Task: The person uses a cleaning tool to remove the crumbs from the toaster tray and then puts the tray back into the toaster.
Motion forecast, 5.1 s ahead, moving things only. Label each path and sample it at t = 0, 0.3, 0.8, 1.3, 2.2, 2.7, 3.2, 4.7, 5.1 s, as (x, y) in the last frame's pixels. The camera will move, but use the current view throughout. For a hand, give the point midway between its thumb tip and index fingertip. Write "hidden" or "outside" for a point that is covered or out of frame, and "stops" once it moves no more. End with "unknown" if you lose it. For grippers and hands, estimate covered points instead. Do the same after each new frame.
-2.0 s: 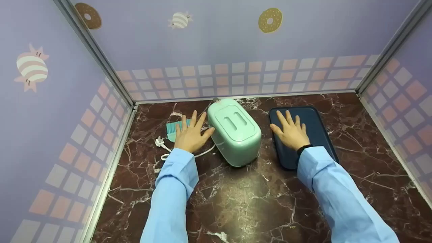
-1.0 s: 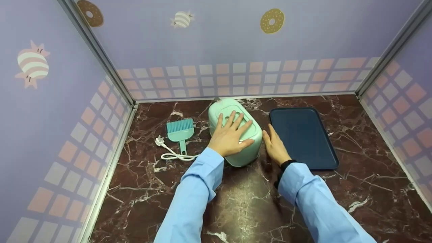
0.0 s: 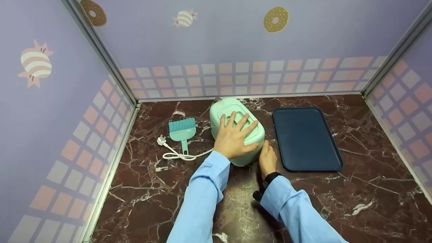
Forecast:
right hand: (263, 141) (262, 143) (255, 147) (254, 150) stops

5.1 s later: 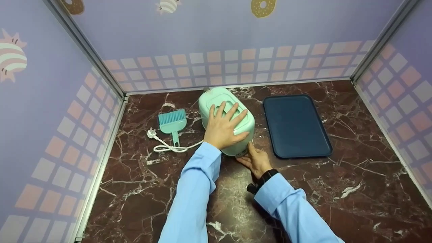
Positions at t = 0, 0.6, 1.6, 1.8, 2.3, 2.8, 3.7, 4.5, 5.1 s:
metal toaster crumb tray: hidden (241, 155) (245, 153) (245, 154) (246, 154) (248, 156) (252, 159) (255, 164) (260, 166)
right hand: (244, 142) (243, 142) (248, 147) (250, 149) (252, 152) (256, 156) (263, 162) (270, 170) (277, 173)

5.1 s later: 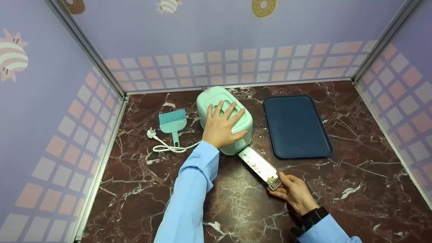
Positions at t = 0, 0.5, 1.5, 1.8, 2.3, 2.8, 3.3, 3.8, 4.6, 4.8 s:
metal toaster crumb tray: (260, 167) (262, 164) (263, 162) (264, 160) (266, 159) (267, 158) (268, 157) (270, 155) stops
right hand: (277, 173) (279, 171) (281, 169) (281, 167) (282, 165) (283, 164) (285, 163) stops

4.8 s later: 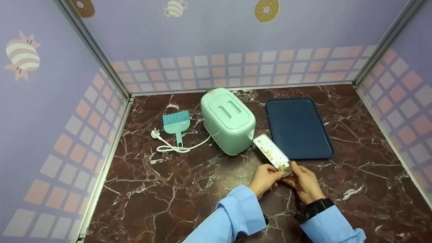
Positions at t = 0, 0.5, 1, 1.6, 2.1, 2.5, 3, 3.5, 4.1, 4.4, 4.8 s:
metal toaster crumb tray: (272, 153) (274, 149) (274, 147) (276, 145) (276, 143) (275, 141) (271, 140) (270, 142) (267, 143) (266, 143) (263, 144)
dark blue plastic tray: (299, 128) (299, 128) (299, 128) (299, 128) (299, 128) (299, 128) (299, 128) (299, 128) (297, 131) (297, 135) (294, 144)
left hand: (279, 171) (278, 167) (275, 164) (267, 156) (263, 152) (260, 150) (252, 144) (251, 145) (248, 145) (247, 145) (244, 145)
right hand: (288, 162) (289, 160) (286, 159) (278, 160) (273, 161) (270, 161) (284, 155) (302, 153) (298, 159) (292, 165) (282, 174)

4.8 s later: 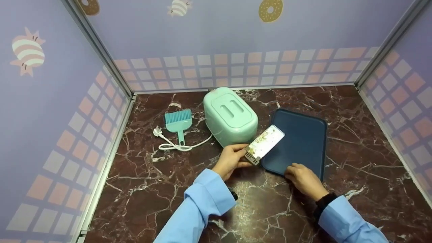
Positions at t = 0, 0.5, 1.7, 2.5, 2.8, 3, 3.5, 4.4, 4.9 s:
dark blue plastic tray: (296, 144) (291, 153) (279, 170) (279, 172) (278, 174) (276, 176) (268, 180) stops
right hand: (283, 173) (263, 179) (289, 160) (301, 163) (299, 166) (297, 166) (292, 169) (295, 168) (279, 159)

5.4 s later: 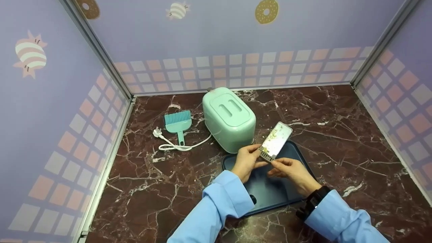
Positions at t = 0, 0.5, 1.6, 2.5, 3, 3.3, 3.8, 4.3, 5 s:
metal toaster crumb tray: (276, 140) (278, 137) (281, 132) (284, 133) stops
left hand: (258, 145) (265, 146) (228, 147) (180, 139) (180, 140) (181, 140) (180, 142) (176, 137) (175, 137)
right hand: (268, 160) (274, 155) (289, 144) (294, 143) stops

